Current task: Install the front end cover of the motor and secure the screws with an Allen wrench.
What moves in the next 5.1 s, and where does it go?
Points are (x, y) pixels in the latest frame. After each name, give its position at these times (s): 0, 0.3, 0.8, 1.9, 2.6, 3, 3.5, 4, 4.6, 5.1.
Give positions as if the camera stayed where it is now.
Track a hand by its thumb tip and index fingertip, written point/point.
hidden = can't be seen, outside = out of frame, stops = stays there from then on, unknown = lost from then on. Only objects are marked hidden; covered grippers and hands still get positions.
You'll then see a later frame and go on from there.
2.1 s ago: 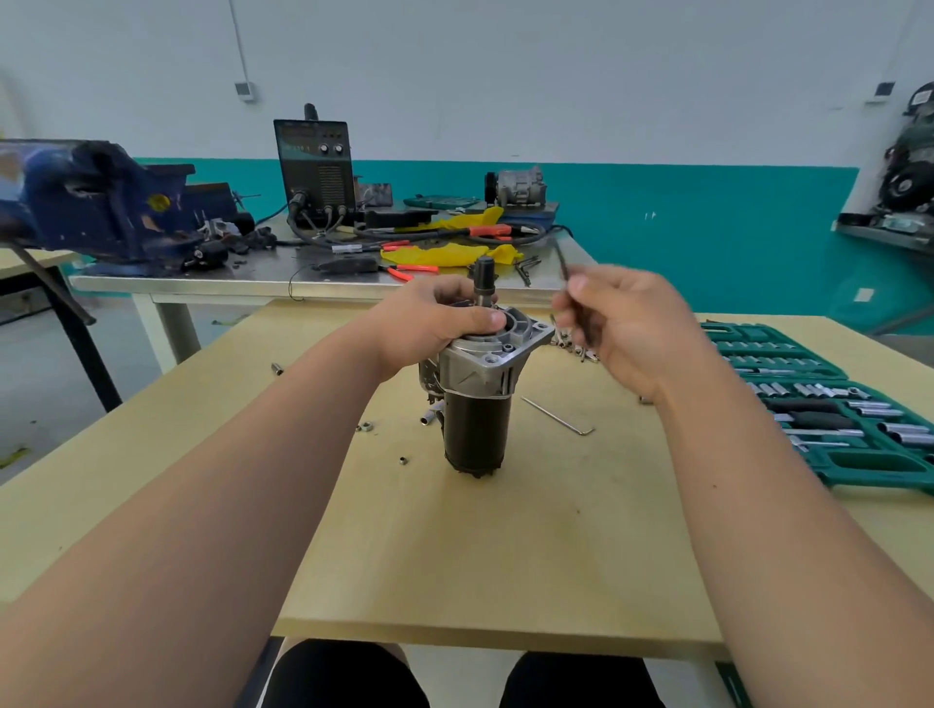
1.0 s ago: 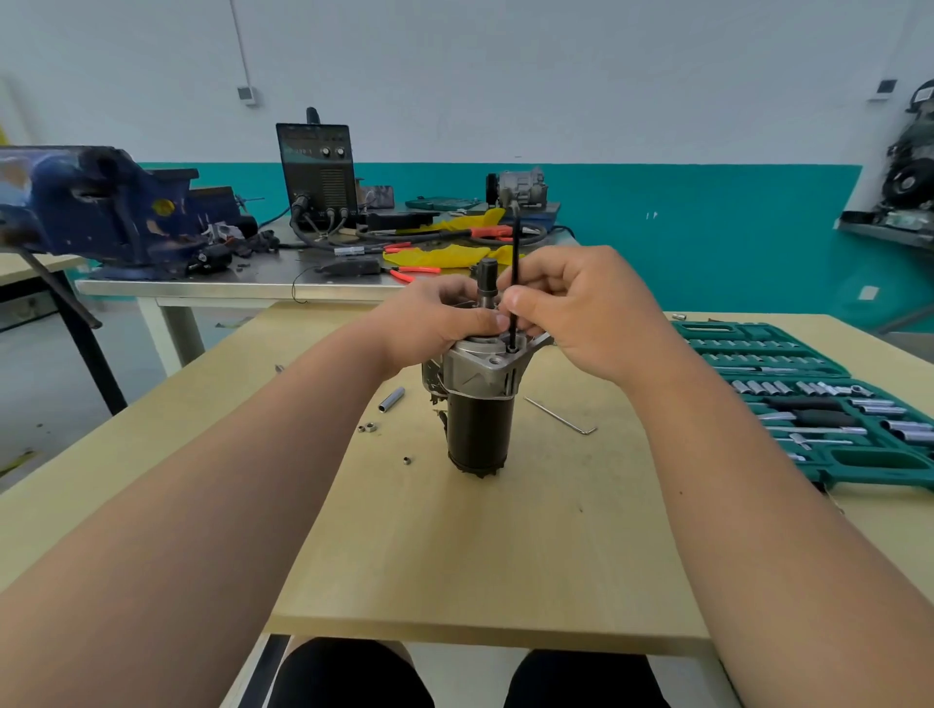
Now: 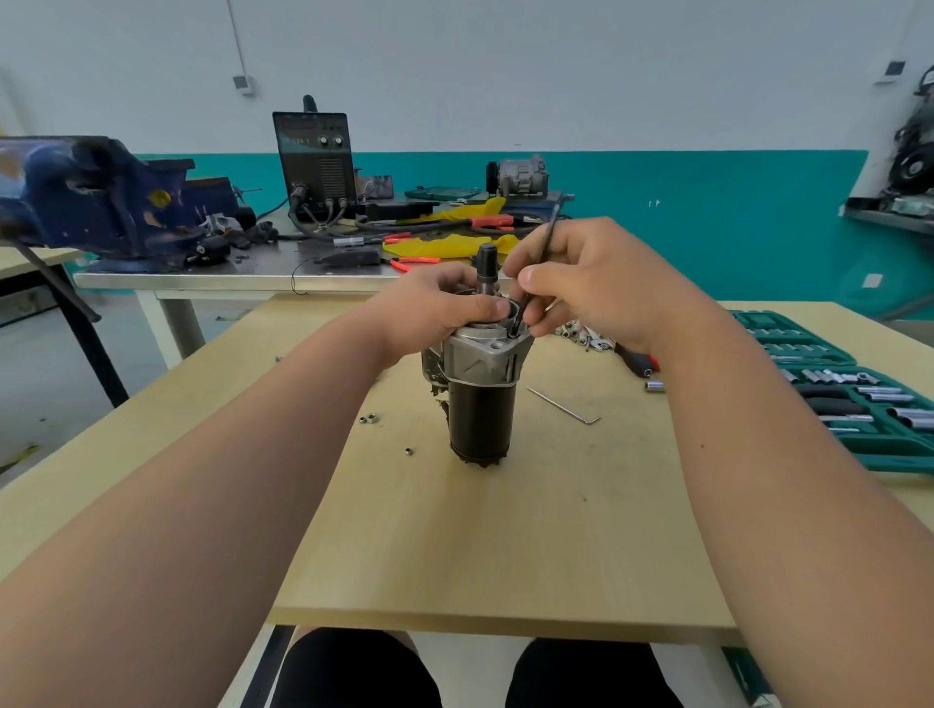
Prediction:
black Allen wrench: (540, 263) (527, 257) (526, 260) (524, 269) (529, 267) (533, 261) (518, 267) (517, 257) (525, 252) (505, 262)
left hand: (512, 307)/(497, 298) (511, 306)/(496, 296) (511, 309)/(499, 297) (514, 311)/(501, 297) (515, 308)/(502, 292) (509, 306)/(498, 297) (518, 310)/(500, 300) (535, 305)/(500, 306) (516, 299)/(495, 307) (510, 298)/(479, 314)
right hand: (518, 273)/(501, 273) (503, 273)/(521, 281) (518, 260)/(502, 267) (517, 248)/(496, 255) (507, 243)/(505, 253) (520, 256)/(500, 254) (505, 238)/(502, 272) (517, 191)/(489, 199) (542, 186)/(520, 201) (506, 194)/(482, 181)

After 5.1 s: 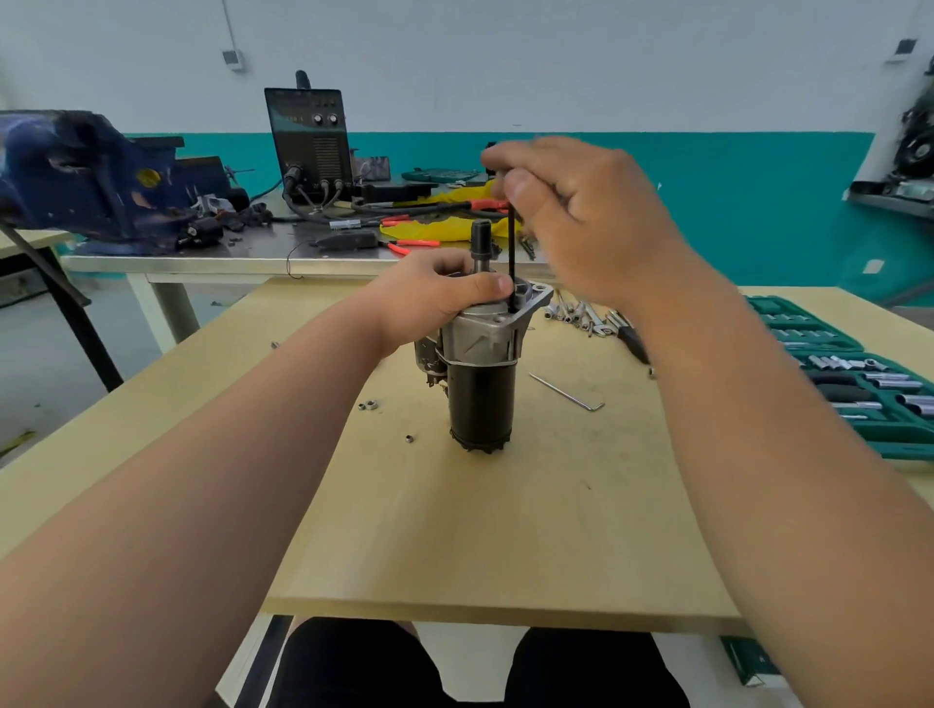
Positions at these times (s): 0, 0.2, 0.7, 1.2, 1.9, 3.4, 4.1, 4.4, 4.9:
black Allen wrench: (511, 241) (525, 244) (521, 257) (539, 251) (536, 250) (542, 258) (530, 250) (526, 258) (520, 250)
left hand: (515, 280)/(482, 297) (514, 279)/(483, 299) (512, 279)/(488, 292) (522, 279)/(488, 301) (541, 287)/(501, 297) (533, 290)/(500, 296) (522, 283)/(496, 298) (550, 295)/(505, 295) (550, 297)/(505, 297)
right hand: (513, 167)/(487, 154) (493, 162)/(484, 194) (528, 181)/(516, 152) (491, 169)/(496, 204) (529, 163)/(510, 185) (524, 175)/(480, 191) (529, 166)/(543, 191) (526, 147)/(552, 168) (526, 173)/(500, 181)

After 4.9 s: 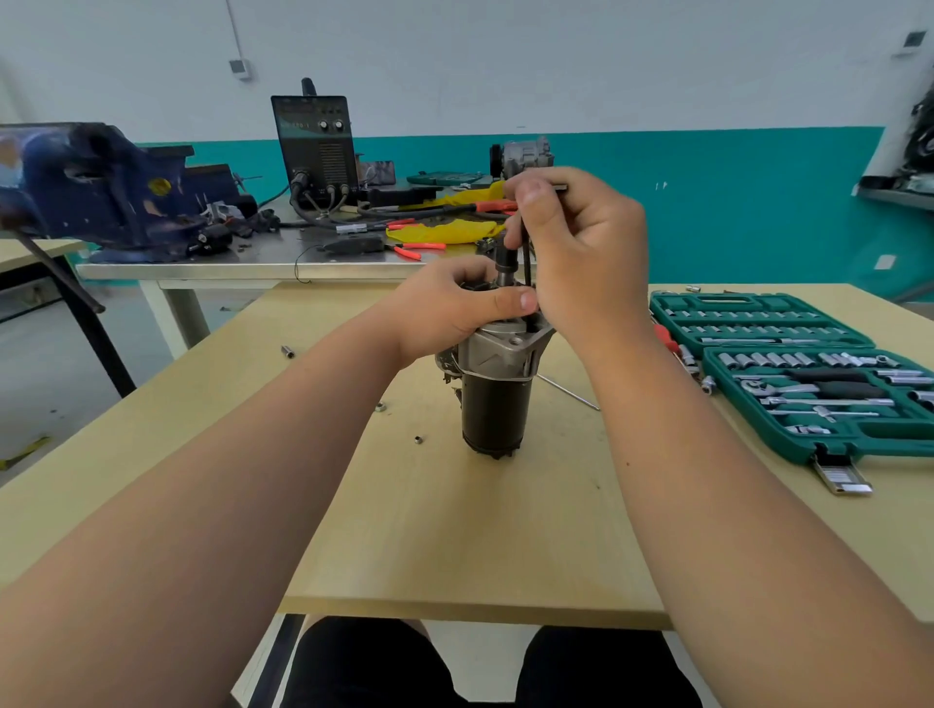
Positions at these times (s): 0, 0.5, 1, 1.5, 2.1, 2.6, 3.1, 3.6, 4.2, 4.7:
black Allen wrench: (527, 251) (533, 255) (636, 147) (543, 301) (538, 306) (527, 312) (529, 310) (528, 317) hidden hidden
left hand: (557, 297)/(512, 298) (537, 288)/(496, 304) (542, 286)/(499, 302) (521, 258)/(516, 306) (522, 257)/(505, 302) (517, 252)/(522, 290) (514, 259)/(525, 299) (518, 252)/(528, 288) (507, 235)/(495, 287) (507, 232)/(495, 290)
right hand: (531, 175)/(505, 184) (546, 161)/(538, 182) (622, 121)/(582, 130) (538, 298)/(508, 297) (523, 296)/(521, 320) (519, 301)/(507, 314) (521, 303)/(509, 314) (520, 309)/(518, 324) (516, 288)/(534, 285) (513, 276)/(525, 271)

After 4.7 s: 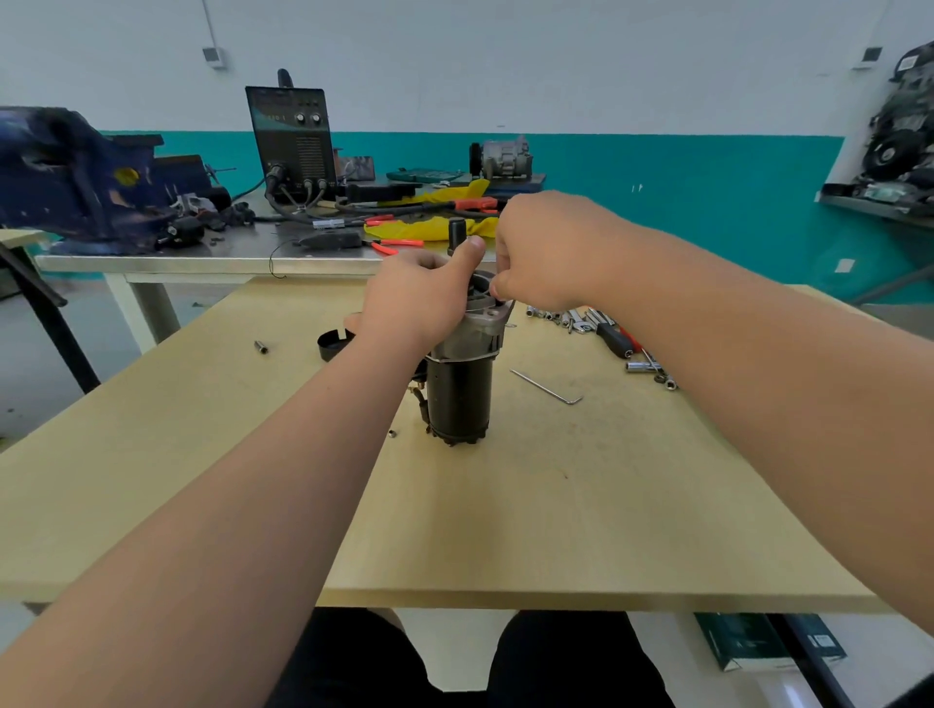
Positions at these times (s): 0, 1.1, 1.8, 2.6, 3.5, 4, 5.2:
black and silver starter motor: (460, 347) (491, 368) (488, 370) (498, 374) stops
black Allen wrench: hidden (531, 299) (522, 300) (623, 317) (539, 293) (522, 302) (613, 312)
left hand: (478, 229)/(467, 285) (530, 369)/(509, 278) (528, 354)/(516, 287) (536, 346)/(489, 291) (536, 341)/(492, 288) (526, 357)/(509, 291) (534, 352)/(502, 282)
right hand: (484, 272)/(497, 267) (533, 282)/(526, 294) (519, 289)/(514, 307) (533, 290)/(558, 303) (532, 279)/(535, 292) (521, 295)/(519, 310) (537, 292)/(537, 305)

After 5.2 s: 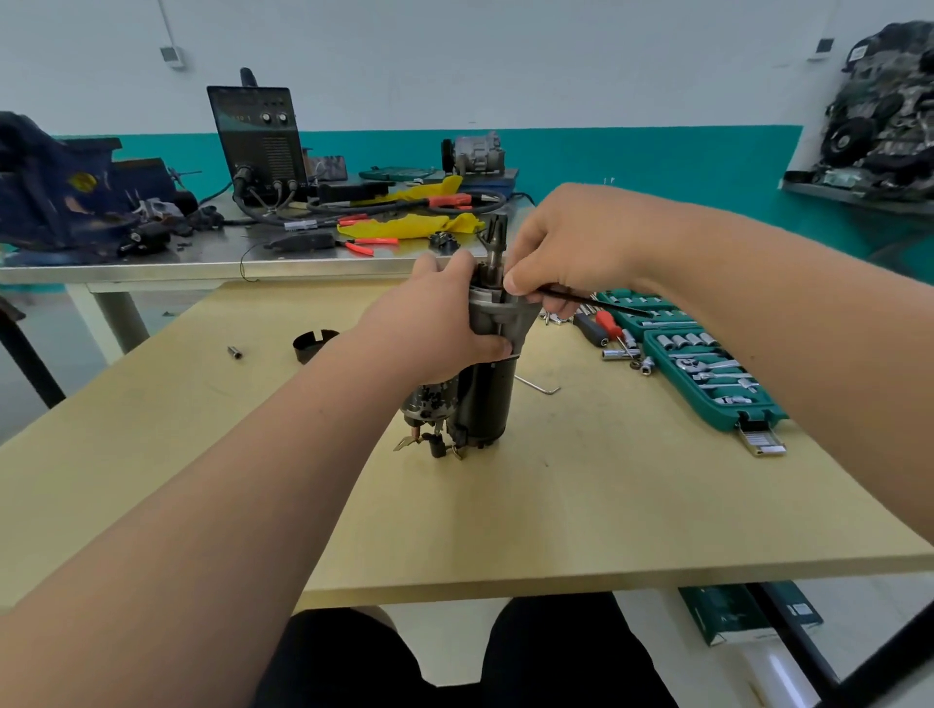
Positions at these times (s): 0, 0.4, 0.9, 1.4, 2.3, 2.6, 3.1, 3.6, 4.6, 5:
black and silver starter motor: (473, 362) (480, 363) (483, 355) (484, 349) (454, 348) (449, 345) (423, 341) (431, 341) (440, 346) (432, 343)
black Allen wrench: (584, 299) (606, 298) hidden hidden hidden (450, 297) (516, 287) (440, 287) (437, 297) (421, 291)
left hand: (510, 343)/(475, 275) (523, 336)/(475, 274) (472, 245)/(426, 231) (502, 267)/(507, 262) (468, 259)/(443, 268) (457, 252)/(431, 262) (420, 236)/(393, 281) (434, 245)/(404, 264) (448, 250)/(425, 263) (425, 243)/(403, 262)
right hand: (508, 283)/(510, 296) (523, 271)/(529, 290) (513, 273)/(512, 281) (504, 272)/(504, 278) (462, 284)/(455, 298) (448, 278)/(446, 299) (450, 259)/(462, 272) (433, 261)/(450, 276) (436, 284)/(437, 301) (414, 275)/(421, 293)

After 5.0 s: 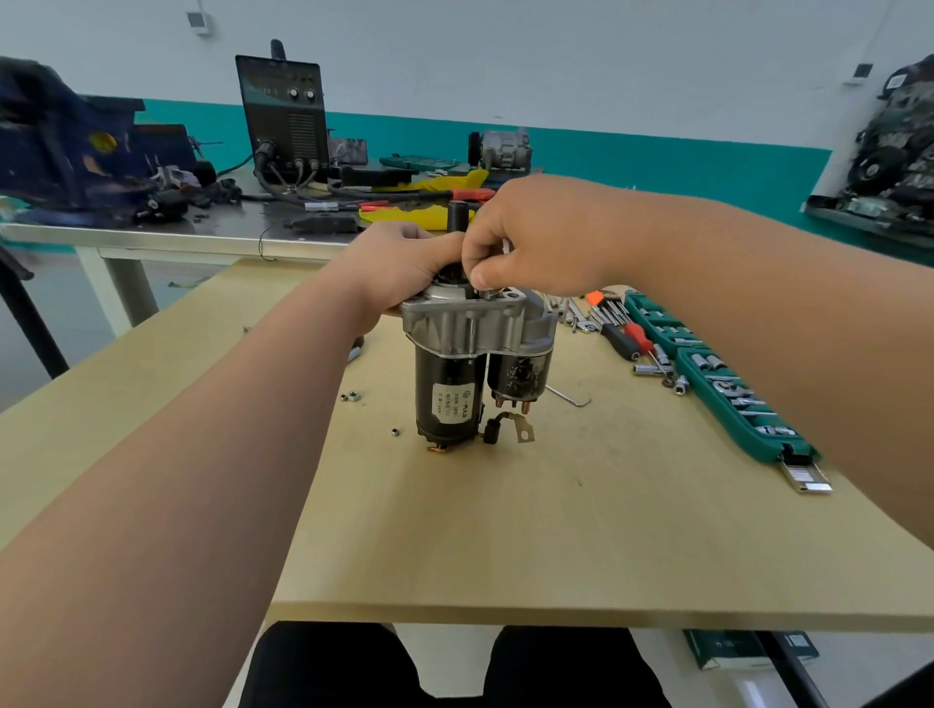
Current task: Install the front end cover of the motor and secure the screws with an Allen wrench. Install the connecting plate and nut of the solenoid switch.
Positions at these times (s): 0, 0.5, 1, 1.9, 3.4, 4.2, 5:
black and silver starter motor: (471, 345) (464, 345) (465, 343) (463, 345) (437, 355) (348, 311) (251, 315)
black Allen wrench: (471, 289) hidden hidden (576, 406) (565, 393) hidden hidden
left hand: (476, 238)/(448, 256) (466, 231)/(433, 255) (477, 231)/(439, 260) (483, 247)/(443, 266) (440, 317)/(435, 297) (337, 296)/(338, 267) (234, 292)/(253, 264)
right hand: (466, 271)/(471, 291) (467, 261)/(485, 282) (493, 258)/(505, 268) (563, 358)/(559, 366) (516, 316)/(499, 252) (472, 351)/(464, 359) (280, 219)/(268, 229)

